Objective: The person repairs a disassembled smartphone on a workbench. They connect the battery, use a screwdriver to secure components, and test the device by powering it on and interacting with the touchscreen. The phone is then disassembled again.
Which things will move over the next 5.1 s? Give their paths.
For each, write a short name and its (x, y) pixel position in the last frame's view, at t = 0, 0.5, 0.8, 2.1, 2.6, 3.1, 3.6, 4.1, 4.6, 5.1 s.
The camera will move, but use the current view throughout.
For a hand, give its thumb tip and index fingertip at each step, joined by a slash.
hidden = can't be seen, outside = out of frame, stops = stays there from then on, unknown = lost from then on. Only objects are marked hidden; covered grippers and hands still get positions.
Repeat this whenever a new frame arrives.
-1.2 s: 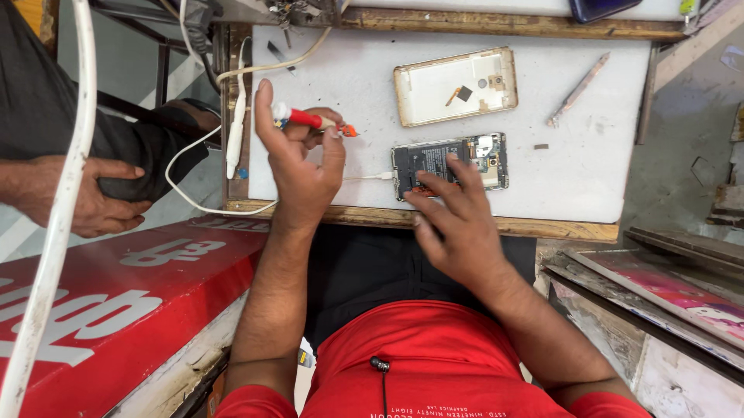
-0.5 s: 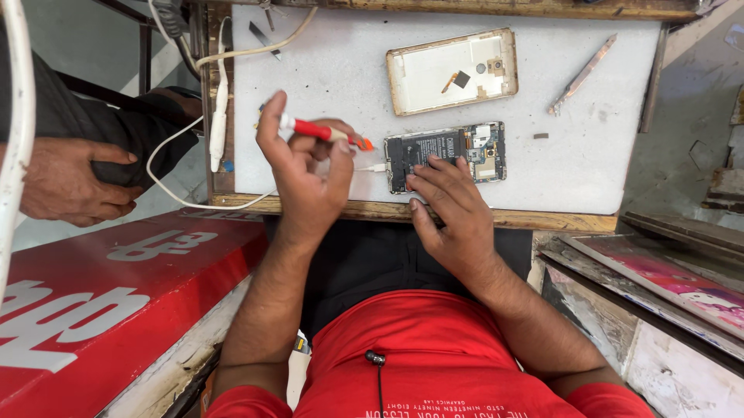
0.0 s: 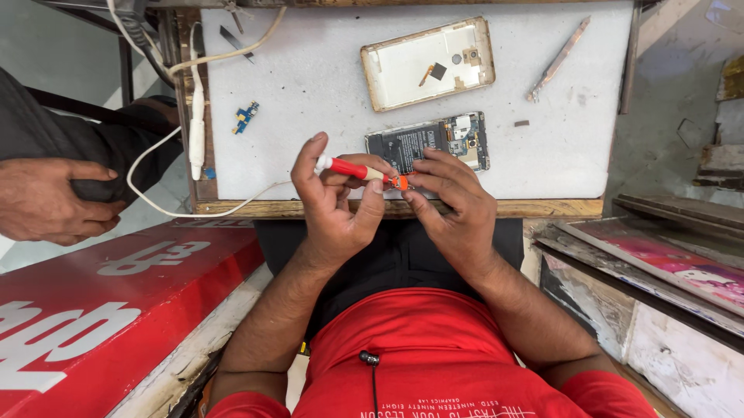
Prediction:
red screwdriver with white cap: (360, 172) (365, 173) (363, 174) (348, 135) (356, 133) (370, 127) (384, 121) (378, 118) (382, 122) hidden
left hand: (379, 182)/(329, 136) (381, 184)/(333, 138) (381, 184)/(333, 140) (367, 137)/(321, 109) (378, 136)/(340, 106) (387, 151)/(399, 122) (394, 132)/(409, 99) (390, 125)/(400, 94) (392, 131)/(402, 98) (399, 141)/(410, 111)
right hand: (407, 194)/(413, 177) (411, 191)/(417, 182) (411, 190)/(417, 184) (429, 193)/(408, 178) (427, 196)/(404, 180) (426, 196)/(403, 180) (414, 200)/(395, 182) (407, 200)/(390, 181) stops

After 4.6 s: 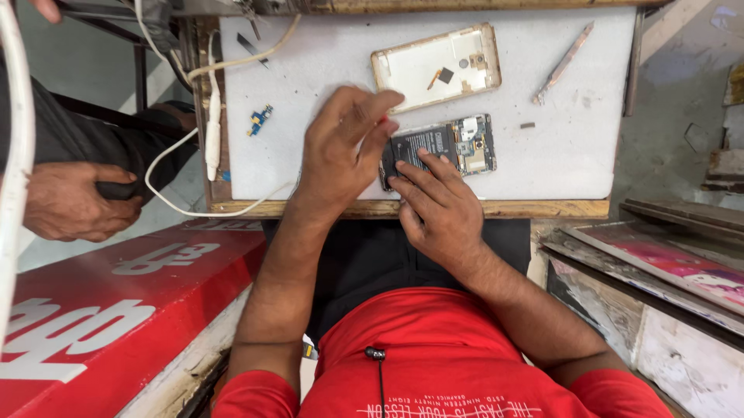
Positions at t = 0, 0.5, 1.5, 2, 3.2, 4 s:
red screwdriver with white cap: (384, 121) hidden hidden hidden (238, 24) (269, 109)
left hand: (394, 129)/(403, 97) (400, 140)/(411, 109) (403, 130)/(412, 101) (404, 140)/(408, 111) (251, 13)/outside (309, 96)/(307, 91)

